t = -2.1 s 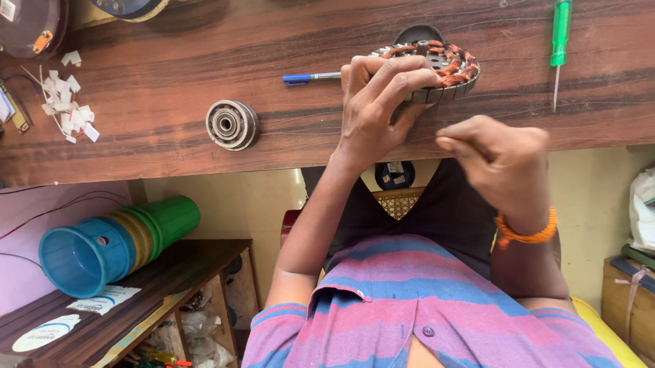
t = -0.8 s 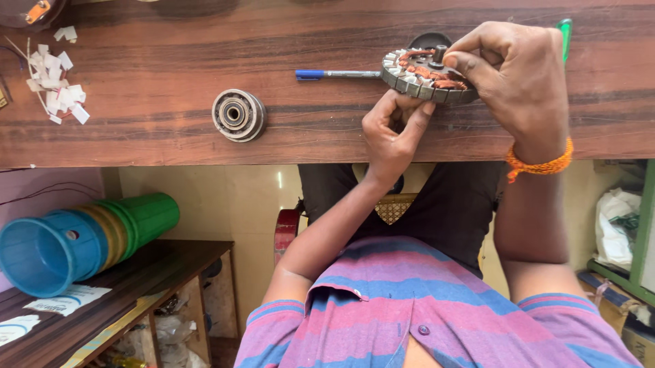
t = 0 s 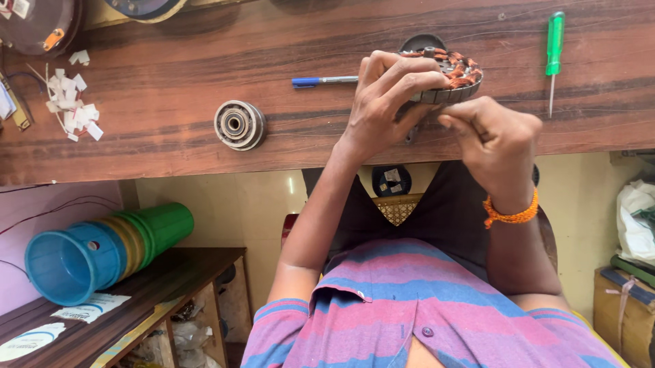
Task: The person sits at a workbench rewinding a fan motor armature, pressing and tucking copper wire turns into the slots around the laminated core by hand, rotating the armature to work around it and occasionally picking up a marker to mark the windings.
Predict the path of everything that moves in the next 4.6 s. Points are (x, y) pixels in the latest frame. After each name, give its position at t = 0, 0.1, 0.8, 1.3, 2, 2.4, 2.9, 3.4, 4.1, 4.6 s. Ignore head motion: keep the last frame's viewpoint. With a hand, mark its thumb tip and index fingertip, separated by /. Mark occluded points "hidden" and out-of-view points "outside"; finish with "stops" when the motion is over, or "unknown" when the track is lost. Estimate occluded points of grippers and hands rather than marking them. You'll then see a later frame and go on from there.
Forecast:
thin copper wire strand: (438, 116) (430, 120) (447, 119) (436, 64) (460, 94) (442, 116) (463, 129) hidden hidden hidden
left hand: (436, 105)/(441, 78) (437, 103)/(443, 78) (430, 109)/(419, 118) (423, 105)/(413, 112) (439, 109)/(447, 75) (440, 106)/(450, 81) (442, 114)/(439, 116) (433, 112)/(423, 113) (424, 105)/(422, 106) (464, 119)/(451, 80)
right hand: (444, 114)/(452, 116) (438, 116)/(446, 119) (467, 124)/(473, 124) (450, 58)/(450, 54) (468, 92)/(473, 91) (450, 112)/(455, 117) (469, 130)/(476, 129) (450, 80)/(457, 81) (444, 72)/(450, 68) (457, 51)/(455, 48)

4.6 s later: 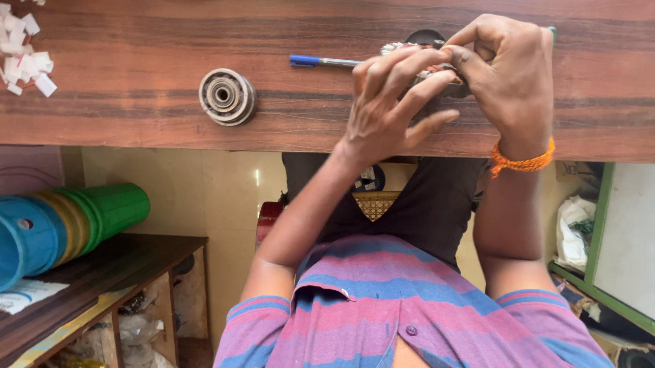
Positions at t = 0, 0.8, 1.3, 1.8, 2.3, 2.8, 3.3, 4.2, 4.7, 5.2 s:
thin copper wire strand: hidden hidden hidden (445, 111) (457, 99) (470, 87) (459, 95) (439, 109) hidden hidden
left hand: (453, 112)/(448, 71) (428, 95)/(471, 63) (428, 121)/(448, 117) (426, 114)/(423, 110) (425, 98)/(420, 102) (441, 113)/(447, 33) (431, 110)/(452, 98) (426, 114)/(419, 113) (428, 103)/(416, 105) (438, 110)/(442, 104)
right hand: (454, 46)/(451, 43) (446, 112)/(449, 113) (426, 142)/(428, 141) (459, 111)/(465, 110) (459, 45)/(459, 45) (476, 84)/(482, 87) (436, 117)/(439, 120) (450, 108)/(457, 109) (449, 58)/(450, 56) (462, 43)/(463, 42)

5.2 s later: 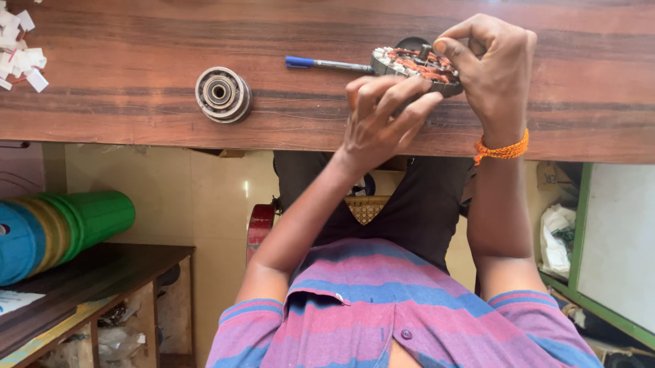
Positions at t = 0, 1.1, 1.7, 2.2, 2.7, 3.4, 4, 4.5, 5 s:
thin copper wire strand: hidden hidden (434, 126) hidden hidden hidden (438, 117) (437, 111) (435, 105)
left hand: (424, 103)/(429, 95) (426, 95)/(445, 71) (411, 115)/(414, 110) (408, 98)/(401, 104) (433, 107)/(436, 95) (428, 105)/(445, 74) (416, 105)/(408, 108) (410, 99)/(401, 105) (435, 106)/(455, 56)
right hand: (445, 41)/(446, 40) (417, 118)/(417, 118) (442, 130)/(445, 127) (432, 66)/(438, 70) (454, 53)/(455, 52) (426, 115)/(430, 114) (449, 120)/(455, 118) (434, 56)/(438, 60) (463, 55)/(460, 52)

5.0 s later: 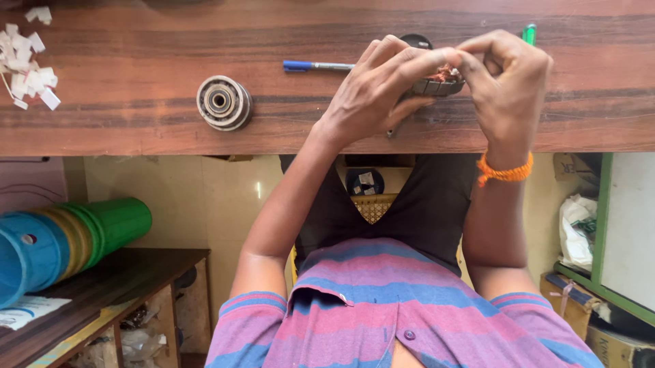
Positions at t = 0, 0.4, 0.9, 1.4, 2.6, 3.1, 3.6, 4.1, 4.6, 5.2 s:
copper-wound fan motor armature: (422, 71) (423, 70) (419, 74) (414, 72) (420, 73) (419, 77) (413, 74) (407, 72) (416, 70) (420, 75)
thin copper wire strand: (433, 101) (432, 96) (429, 108) (427, 119) (455, 89) hidden hidden hidden hidden (428, 107)
left hand: (432, 102)/(447, 52) (422, 98)/(446, 65) (418, 100)/(442, 80) (413, 110)/(404, 108) (426, 103)/(434, 43) (425, 103)/(434, 76) (397, 113)/(403, 108) (402, 98)/(394, 106) (421, 108)/(433, 90) (431, 101)/(450, 70)
right hand: (459, 49)/(456, 46) (445, 94)/(451, 96) (412, 126)/(411, 127) (443, 124)/(447, 118) (465, 90)/(471, 91) (438, 107)/(434, 103) (423, 133)/(423, 127) (433, 67)/(436, 73) (451, 49)/(450, 45) (438, 109)/(440, 107)

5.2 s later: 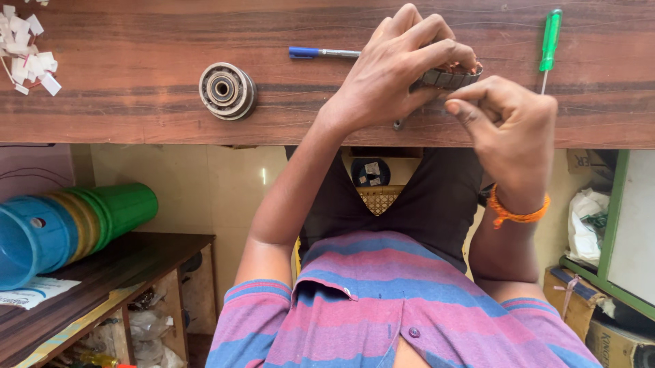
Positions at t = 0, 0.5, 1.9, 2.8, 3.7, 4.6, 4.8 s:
blue-capped marker pen: (327, 52) (327, 52) (327, 52) (327, 52) (396, 135) (654, 192) (561, 131)
copper-wound fan motor armature: (435, 63) (430, 63) (425, 62) (443, 58) (444, 55) stops
left hand: (446, 93)/(469, 59) (426, 107)/(443, 102) (425, 90)/(416, 93) (450, 82)/(473, 51) (358, 131)/(359, 126) (392, 122)/(403, 110) (447, 94)/(446, 60)
right hand: (454, 101)/(456, 99) (431, 109)/(430, 111) (455, 37)/(459, 41) (458, 92)/(459, 93) (440, 216)/(439, 174) outside (512, 113)/(527, 86)

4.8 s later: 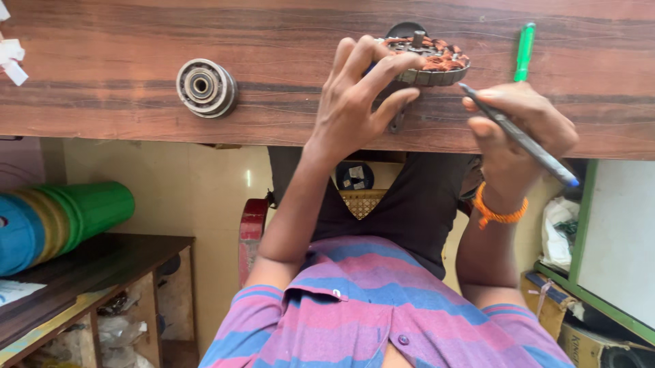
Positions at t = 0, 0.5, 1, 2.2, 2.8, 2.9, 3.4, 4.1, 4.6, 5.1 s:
blue-capped marker pen: (520, 136) (495, 104) (515, 112) (402, 150) (320, 84) (316, 72) (312, 62) stops
thin copper wire strand: hidden hidden hidden hidden hidden hidden (404, 110) (430, 63) (426, 99) (418, 55)
left hand: (417, 97)/(414, 63) (415, 82)/(416, 51) (415, 86)/(414, 47) (383, 132)/(382, 125) (310, 84)/(295, 88) (307, 86)/(291, 71) (376, 119)/(394, 106) (393, 89)/(387, 97) (422, 106)/(417, 93) (409, 96)/(409, 93)
right hand: (475, 117)/(490, 91) (436, 80)/(449, 71) (451, 96)/(464, 86) (368, 138)/(374, 126) (431, 102)/(435, 89) (411, 98)/(418, 86) (416, 109)/(412, 107) (438, 60)/(445, 62) (431, 91)/(435, 86) (426, 48)/(427, 39)

